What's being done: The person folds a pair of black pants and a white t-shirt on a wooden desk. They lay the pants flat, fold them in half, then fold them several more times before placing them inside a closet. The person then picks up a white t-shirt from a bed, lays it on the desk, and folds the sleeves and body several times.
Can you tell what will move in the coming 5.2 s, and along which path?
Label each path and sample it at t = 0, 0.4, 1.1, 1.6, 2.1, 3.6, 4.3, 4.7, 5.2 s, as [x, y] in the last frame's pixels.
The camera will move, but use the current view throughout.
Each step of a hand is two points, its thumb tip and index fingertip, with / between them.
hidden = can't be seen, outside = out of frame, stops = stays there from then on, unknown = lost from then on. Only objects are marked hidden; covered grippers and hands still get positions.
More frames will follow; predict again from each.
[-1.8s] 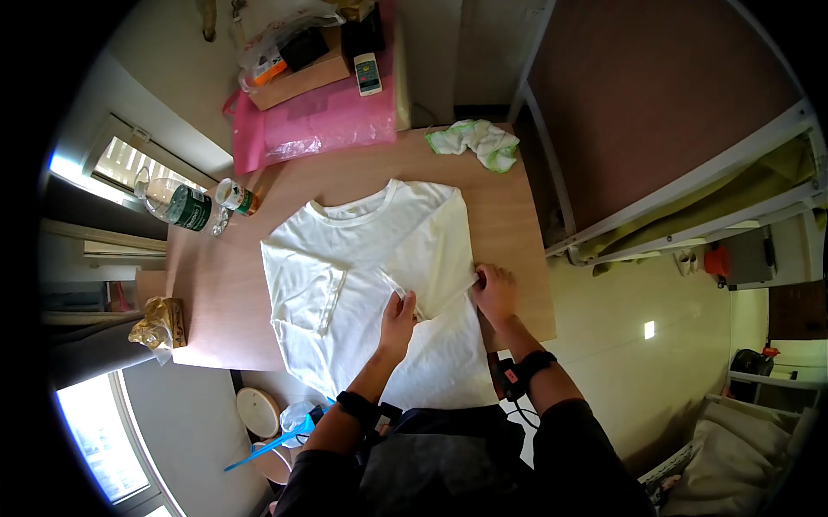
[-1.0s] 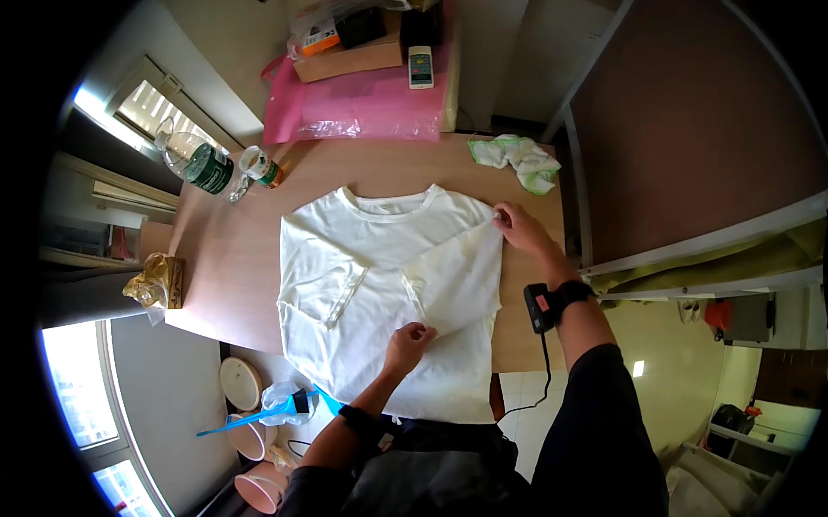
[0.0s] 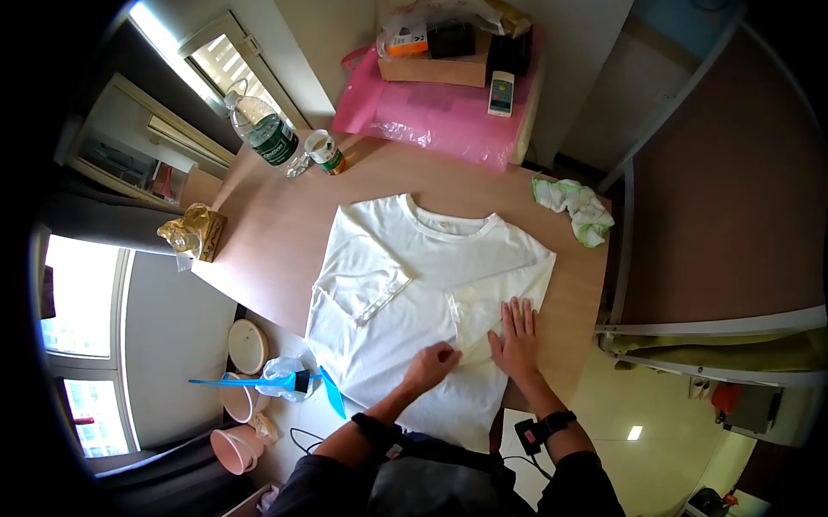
white t-shirt: [419, 314] [427, 315] [426, 318] [440, 318] [431, 356] [444, 332] [441, 325] [440, 321] [438, 328]
left hand: [445, 345]/[441, 344] [427, 333]/[418, 308] [355, 298]/[360, 284] [347, 379]/[351, 367] [330, 409]/[334, 404] [362, 407]/[361, 398] [492, 302]/[485, 285] [481, 312]/[479, 308] [506, 344]/[508, 344]
right hand: [495, 326]/[509, 298] [510, 317]/[527, 289] [507, 354]/[532, 336] [493, 449]/[516, 438] [498, 463]/[499, 458] [504, 458]/[505, 460] [532, 460]/[534, 455] [528, 446]/[528, 442] [536, 434]/[535, 430]

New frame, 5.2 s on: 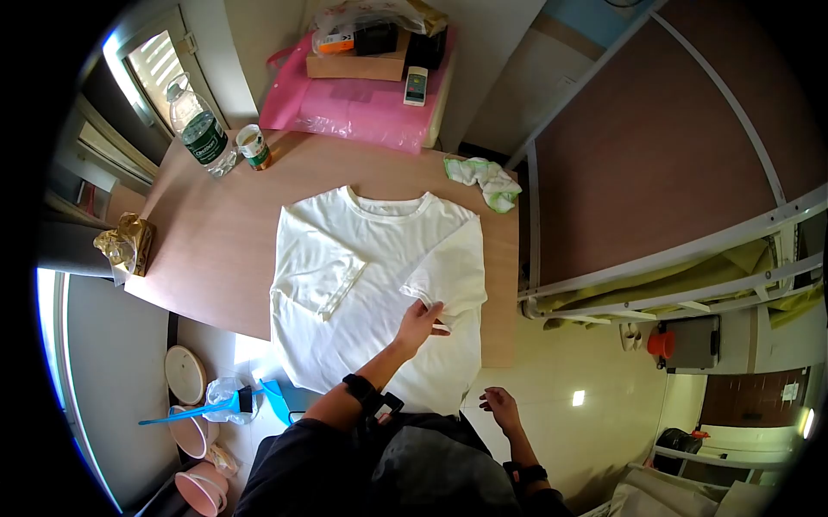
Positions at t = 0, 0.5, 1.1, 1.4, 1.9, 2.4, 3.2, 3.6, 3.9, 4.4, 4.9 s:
white t-shirt: [375, 300] [378, 302] [382, 301] [384, 298] [392, 291] [400, 280] [390, 281] [391, 285] [408, 281] [405, 286] [396, 289]
left hand: [441, 303]/[442, 305] [435, 315]/[423, 305] [423, 269]/[419, 267] [433, 295]/[432, 290] [451, 276]/[456, 269] [470, 267]/[469, 262] [423, 256]/[424, 254] [440, 276]/[439, 275] [453, 268]/[454, 260] [447, 287]/[442, 271] [442, 302]/[427, 292]
right hand: [487, 391]/[485, 388] [486, 373]/[483, 371] [463, 351]/[465, 335] [447, 341]/[457, 314] [442, 339]/[451, 315] [459, 264]/[454, 251] [453, 258]/[451, 246] [448, 271]/[446, 260] [465, 326]/[468, 307] [477, 232]/[482, 225] [480, 231]/[486, 228]

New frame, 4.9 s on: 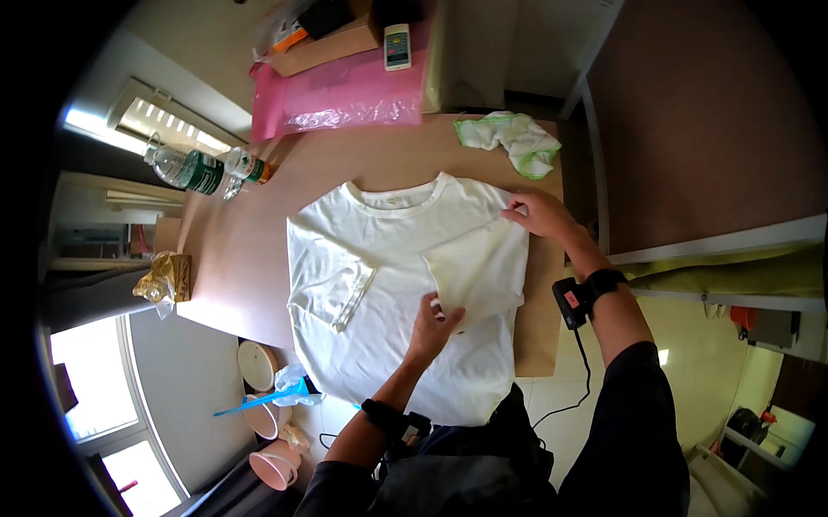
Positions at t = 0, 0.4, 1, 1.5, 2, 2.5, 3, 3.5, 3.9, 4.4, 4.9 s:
white t-shirt: [404, 297] [402, 300] [401, 308] [400, 310] [400, 303] [402, 304] [404, 301] [402, 306] [400, 316] [389, 316] [377, 310]
left hand: [461, 308]/[447, 293] [465, 319]/[462, 317] [403, 306]/[394, 288] [430, 291]/[415, 271] [424, 251]/[418, 252] [457, 333]/[455, 311] [456, 333]/[454, 309] [456, 336]/[452, 312] [457, 337]/[454, 318] [461, 332]/[460, 327] [331, 280]/[319, 253]
right hand: [505, 212]/[515, 206] [504, 209]/[510, 202] [507, 314]/[517, 282] [497, 338]/[519, 309] [503, 318]/[520, 300] [517, 316]/[525, 311] [526, 301]/[532, 305] [500, 343]/[512, 346] [512, 355]/[522, 350] [473, 373]/[482, 347] [459, 395]/[476, 371]

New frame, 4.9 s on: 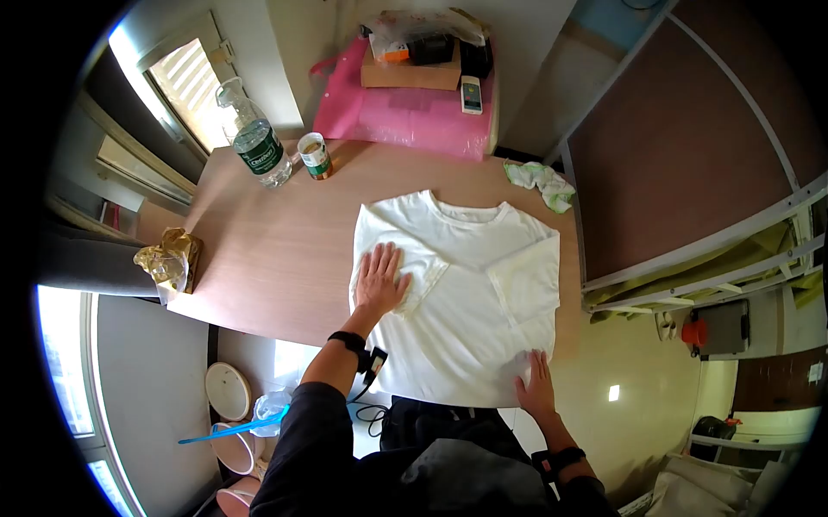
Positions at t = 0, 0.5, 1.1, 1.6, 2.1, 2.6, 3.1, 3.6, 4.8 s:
white t-shirt: [453, 302] [463, 298] [457, 315] [465, 360] [484, 402] [494, 426] [525, 407] [475, 287] [482, 264]
left hand: [408, 275]/[398, 249] [392, 223]/[376, 201] [373, 391]/[380, 389] [362, 437]/[366, 432] [341, 469]/[345, 465] [342, 504]/[344, 493] [319, 410]/[328, 406] [354, 224]/[350, 237] [397, 245]/[390, 222]
right hand: [519, 375]/[533, 351] [525, 414]/[543, 400] [518, 413]/[523, 403] [533, 430]/[530, 431] [559, 454]/[561, 450] [567, 479]/[563, 468] [604, 407]/[603, 403] [574, 257]/[575, 266] [531, 259]/[543, 240]

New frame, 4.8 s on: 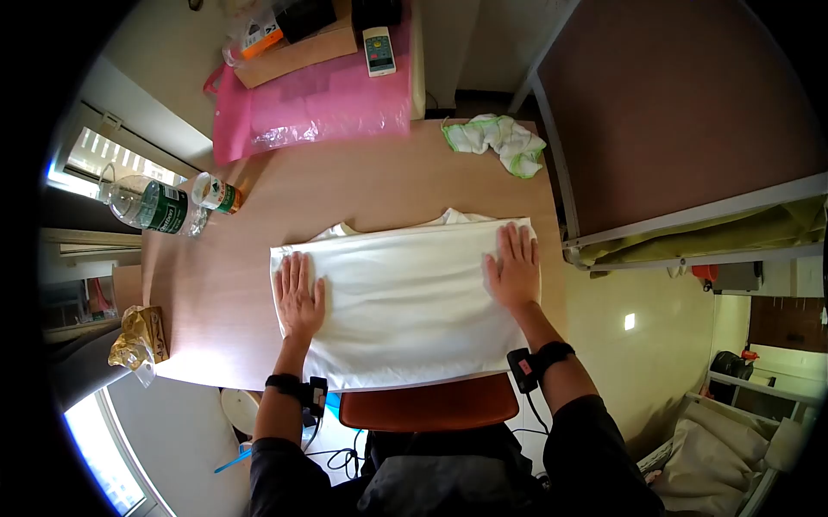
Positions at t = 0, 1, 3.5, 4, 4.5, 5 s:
left hand: [319, 275]/[304, 250] [371, 323]/[354, 295] unknown
right hand: [489, 255]/[503, 226] [460, 315]/[463, 285] unknown

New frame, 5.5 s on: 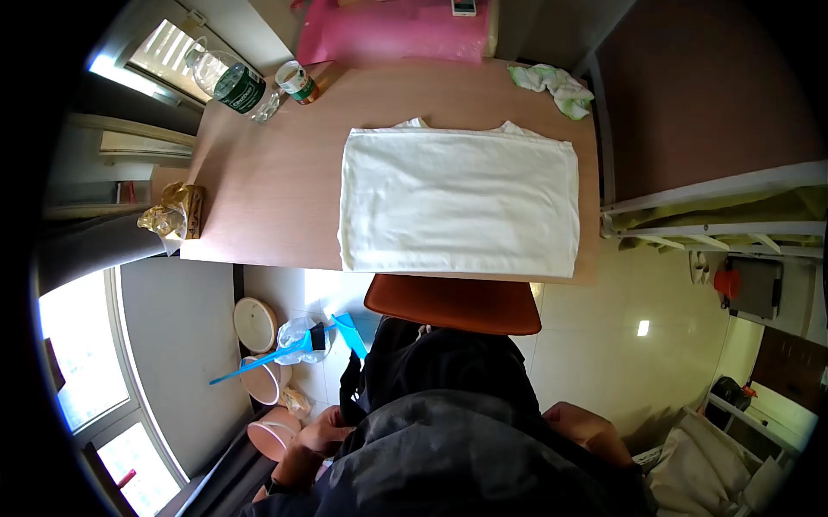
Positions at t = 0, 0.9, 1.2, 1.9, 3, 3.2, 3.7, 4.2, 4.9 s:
left hand: [352, 428]/[367, 419] [443, 365]/[449, 356] [423, 314]/[421, 310] [501, 345]/[506, 339] [356, 413]/[351, 410] [328, 374]/[327, 370] [348, 444]/[358, 444] [358, 449]/[359, 451] [356, 465]/[363, 459]
right hand: [532, 427]/[531, 434] [512, 407]/[506, 400] [505, 405]/[500, 396] [508, 421]/[512, 423] [515, 429]/[511, 427] [512, 433]/[510, 429] [515, 433]/[506, 424] [491, 426]/[486, 422] [531, 424]/[526, 425]

